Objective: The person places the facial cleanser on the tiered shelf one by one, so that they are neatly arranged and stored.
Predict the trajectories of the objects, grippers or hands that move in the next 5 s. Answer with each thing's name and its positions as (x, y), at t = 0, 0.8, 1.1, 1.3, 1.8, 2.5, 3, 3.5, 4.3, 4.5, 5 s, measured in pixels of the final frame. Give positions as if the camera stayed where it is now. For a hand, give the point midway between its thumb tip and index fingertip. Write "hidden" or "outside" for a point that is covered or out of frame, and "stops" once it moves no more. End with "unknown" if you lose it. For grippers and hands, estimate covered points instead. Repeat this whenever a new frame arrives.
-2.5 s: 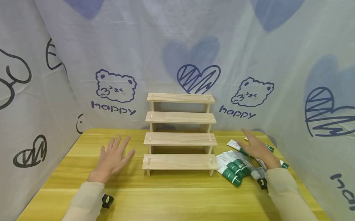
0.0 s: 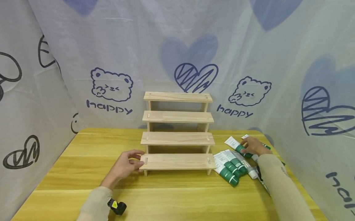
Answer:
white and green cleanser tube: (237, 147) (237, 146) (237, 139) (237, 133) (234, 125) (226, 111) (220, 104) (214, 99) (200, 92) (197, 90) (187, 85)
right hand: (237, 147) (237, 147) (237, 142) (236, 136) (232, 127) (225, 115) (219, 109) (213, 103) (200, 97) (196, 95) (187, 90)

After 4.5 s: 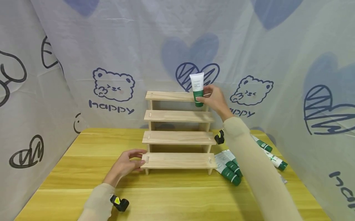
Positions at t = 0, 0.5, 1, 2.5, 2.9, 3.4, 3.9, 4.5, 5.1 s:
white and green cleanser tube: (198, 90) (188, 84) (177, 84) (162, 81) stops
right hand: (198, 95) (189, 90) (177, 89) (162, 87) (161, 87) (166, 87) (186, 91) (207, 101) (223, 112)

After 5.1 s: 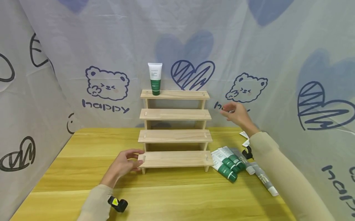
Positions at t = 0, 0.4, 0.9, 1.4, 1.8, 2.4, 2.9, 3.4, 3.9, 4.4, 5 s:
right hand: (219, 110) (224, 115) (233, 120) (241, 130) (251, 139) (256, 145) (257, 147) (256, 149) (256, 149) (255, 149) (253, 142)

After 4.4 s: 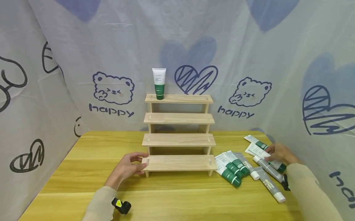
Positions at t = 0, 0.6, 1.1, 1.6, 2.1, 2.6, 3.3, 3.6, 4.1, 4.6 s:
large white tube with green cap: (265, 157) (261, 150) (256, 140) (246, 127) (234, 115) (227, 104) (218, 92) (213, 89) (204, 84) (192, 80)
right hand: (260, 153) (257, 147) (252, 137) (242, 126) (232, 114) (226, 103) (217, 92) (213, 90) (203, 85) (193, 82)

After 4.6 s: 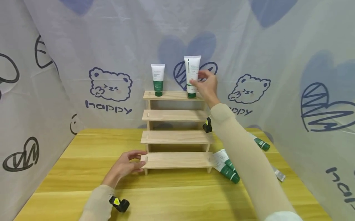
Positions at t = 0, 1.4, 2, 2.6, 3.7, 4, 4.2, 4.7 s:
large white tube with green cap: (192, 77) (184, 77) stops
right hand: (192, 78) (184, 79) (185, 81) (192, 84) (208, 93) (212, 96) (212, 97) (216, 102)

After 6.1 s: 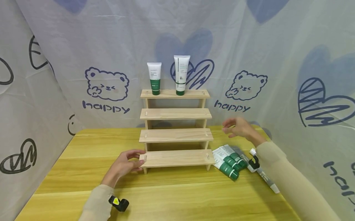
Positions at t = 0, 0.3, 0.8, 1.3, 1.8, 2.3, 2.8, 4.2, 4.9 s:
white and green cleanser tube: (224, 166) (224, 166) (224, 166) (224, 166) (223, 166) (223, 168) (222, 170) (225, 165) (229, 154)
right hand: (219, 127) (218, 135) (217, 148) (217, 156) (217, 159) (218, 160) (218, 162) (219, 159) (224, 148)

